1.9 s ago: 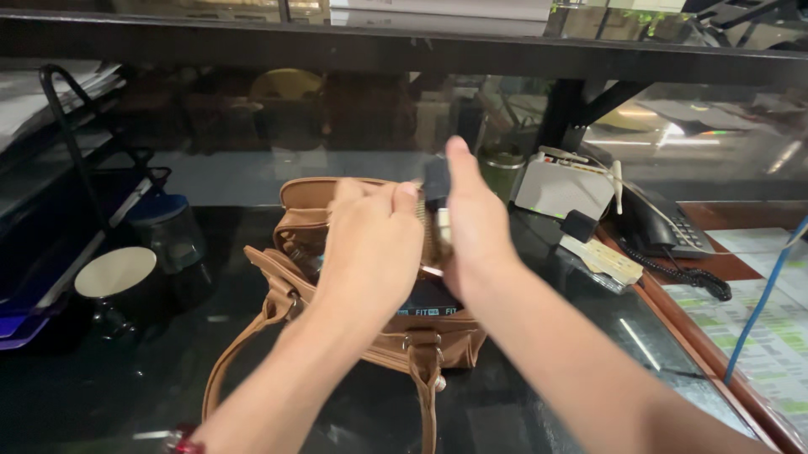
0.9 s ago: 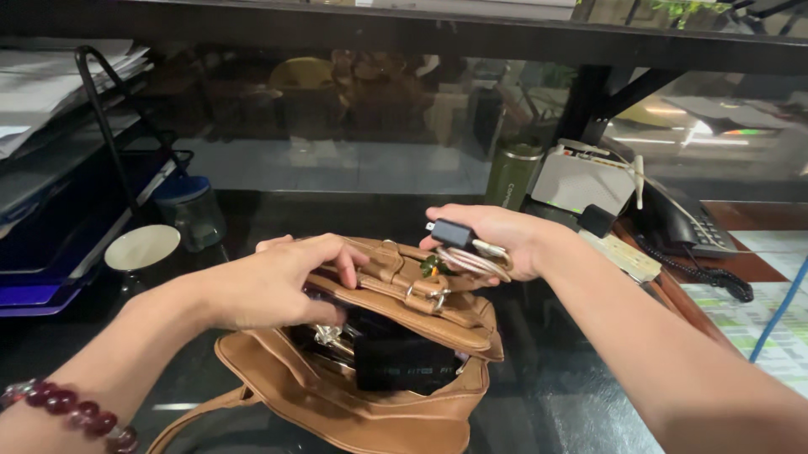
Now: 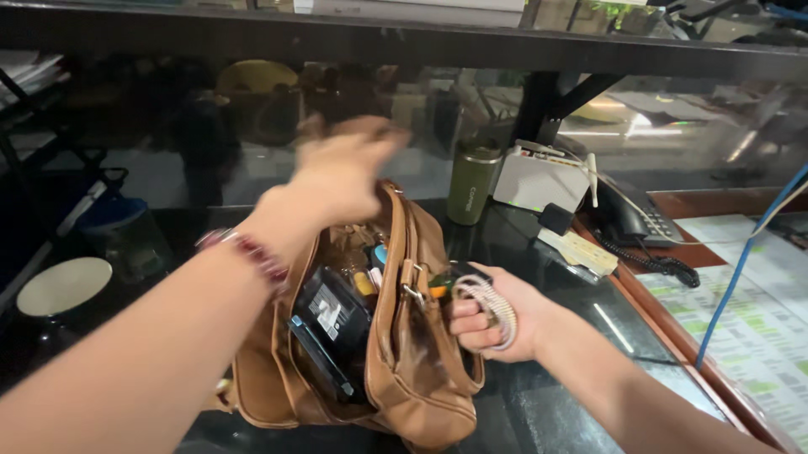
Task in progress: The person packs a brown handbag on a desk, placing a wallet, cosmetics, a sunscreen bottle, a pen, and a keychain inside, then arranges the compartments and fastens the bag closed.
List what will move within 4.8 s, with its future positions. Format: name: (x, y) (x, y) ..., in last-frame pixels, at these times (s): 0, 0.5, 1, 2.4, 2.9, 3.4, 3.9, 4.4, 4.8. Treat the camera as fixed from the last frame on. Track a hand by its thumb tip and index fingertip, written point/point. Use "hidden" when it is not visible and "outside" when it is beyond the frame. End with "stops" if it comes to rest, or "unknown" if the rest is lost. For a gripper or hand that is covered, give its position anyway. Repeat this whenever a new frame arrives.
brown leather handbag: (353, 322) (372, 312) (332, 325) (308, 299) (301, 324) (306, 323) (320, 326) (317, 321) (314, 315)
black charger with coiled cable: (482, 303) (495, 301) (435, 332) (500, 292) (440, 357) (449, 344) (457, 332) (464, 322) (449, 327)
left hand: (375, 207)/(389, 146) (314, 236)/(308, 248) (369, 255)/(332, 204) (435, 354)/(371, 280) (335, 231)/(321, 256) (341, 238)/(320, 258) (347, 263)/(332, 253) (401, 274)/(379, 247) (402, 266)/(386, 265)
right hand: (462, 263)/(472, 294) (477, 266)/(484, 296) (403, 286)/(423, 329) (468, 257)/(464, 285) (391, 303)/(379, 297) (389, 337)/(363, 282) (458, 367)/(434, 323) (448, 268)/(429, 299) (421, 283)/(443, 286)

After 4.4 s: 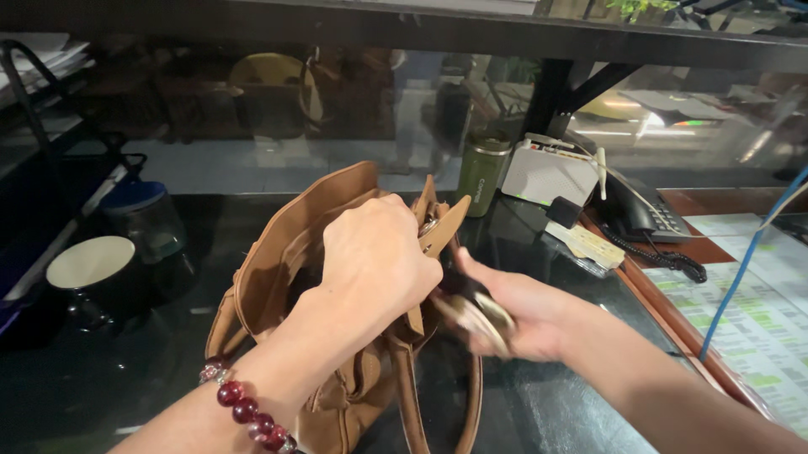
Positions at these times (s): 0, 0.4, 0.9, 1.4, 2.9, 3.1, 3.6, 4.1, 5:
brown leather handbag: (335, 309) (332, 303) (323, 314) (318, 317) (310, 304) (316, 307) (319, 305) (327, 311) (320, 314)
black charger with coiled cable: (477, 313) (461, 319) (422, 297) (433, 281) (429, 300) (433, 308) (482, 274) (483, 252) (418, 292)
left hand: (418, 264)/(396, 237) (420, 256)/(403, 255) (377, 245)/(375, 250) (375, 248)/(373, 249) (372, 251)/(356, 248) (377, 252)/(369, 250) (406, 262)/(395, 255) (390, 254)/(387, 240) (385, 253)/(376, 249)
right hand: (463, 259)/(442, 290) (434, 275)/(455, 278) (426, 252)/(424, 255) (441, 253)/(425, 266) (451, 276)/(423, 268) (433, 280)/(424, 274) (477, 237)/(450, 253) (518, 239)/(481, 208) (434, 268)/(421, 250)

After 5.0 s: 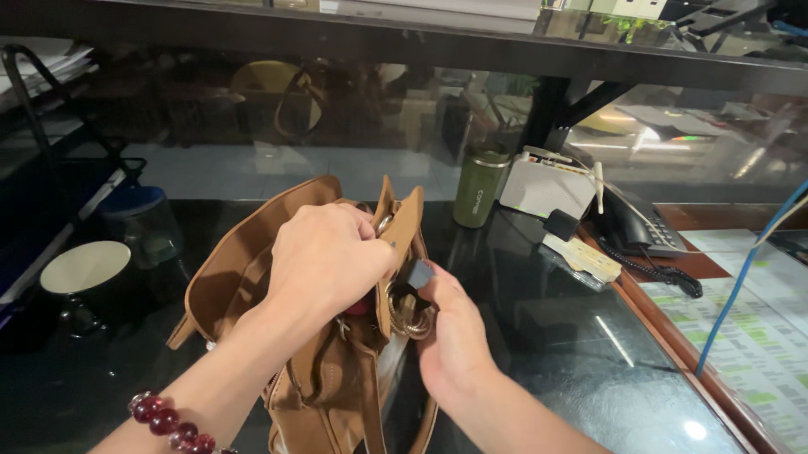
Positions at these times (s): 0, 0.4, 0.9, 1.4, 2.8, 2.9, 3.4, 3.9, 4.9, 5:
left hand: (378, 261)/(369, 258) (379, 256)/(376, 251) (367, 248)/(366, 247) (379, 260)/(377, 266) (415, 268)/(377, 237) (415, 270)/(378, 241) (415, 269)/(379, 241) (411, 286)/(372, 245) (375, 288)/(363, 262) (379, 290)/(364, 266)
right hand: (427, 276)/(415, 258) (405, 289)/(421, 272) (408, 290)/(393, 267) (398, 315)/(410, 295) (450, 285)/(433, 290) (439, 297)/(428, 305) (427, 317)/(422, 323) (419, 312)/(415, 307) (414, 313)/(403, 324) (414, 311)/(405, 322)

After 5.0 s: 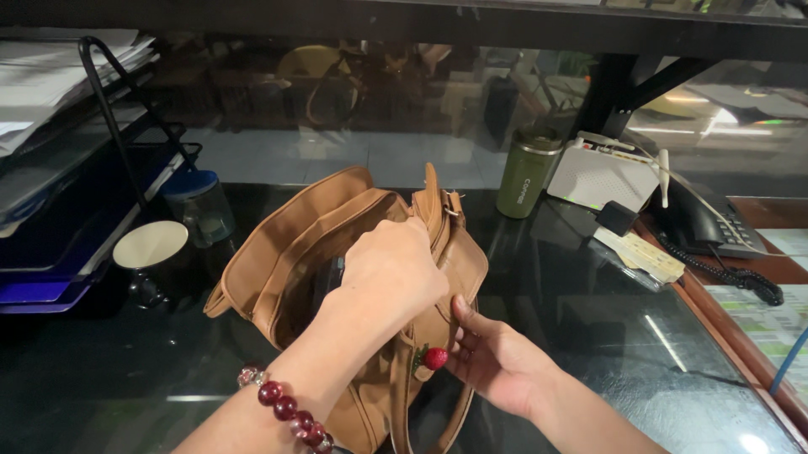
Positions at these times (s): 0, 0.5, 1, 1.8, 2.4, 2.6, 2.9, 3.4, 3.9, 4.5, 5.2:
left hand: (426, 277)/(411, 252) (443, 285)/(419, 254) (453, 271)/(418, 254) (448, 267)/(415, 266) (450, 268)/(412, 265) (458, 272)/(419, 283) (457, 268)/(415, 284) (458, 270)/(413, 290) (452, 266)/(412, 283) (445, 270)/(406, 282) (431, 245)/(440, 269)
right hand: (460, 300)/(450, 311) (465, 307)/(474, 304) (464, 304)/(455, 315) (463, 302)/(454, 307) (461, 300)/(456, 304) (464, 309)/(458, 318) (466, 311)/(462, 319) (462, 313)/(462, 324) (458, 310)/(458, 309) (452, 309)/(455, 309) (451, 314)/(450, 317)

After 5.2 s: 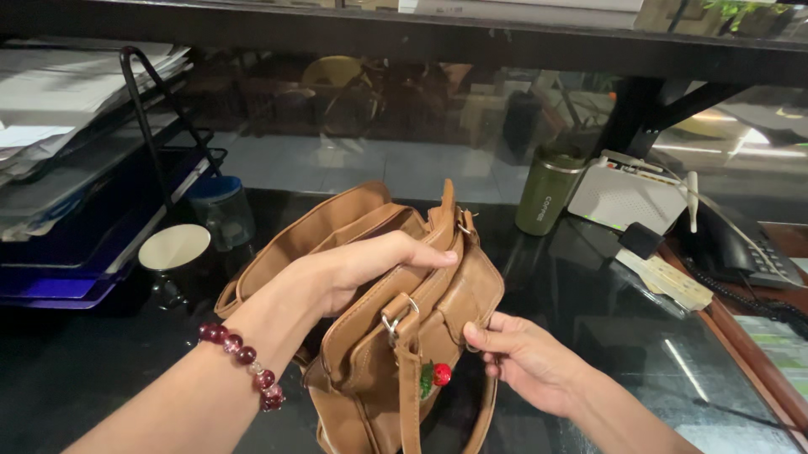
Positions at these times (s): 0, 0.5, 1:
left hand: (452, 257)/(459, 280) (471, 262)/(476, 293) (528, 283)/(484, 359)
right hand: (468, 327)/(466, 329) (469, 331)/(463, 337) (515, 185)/(518, 181)

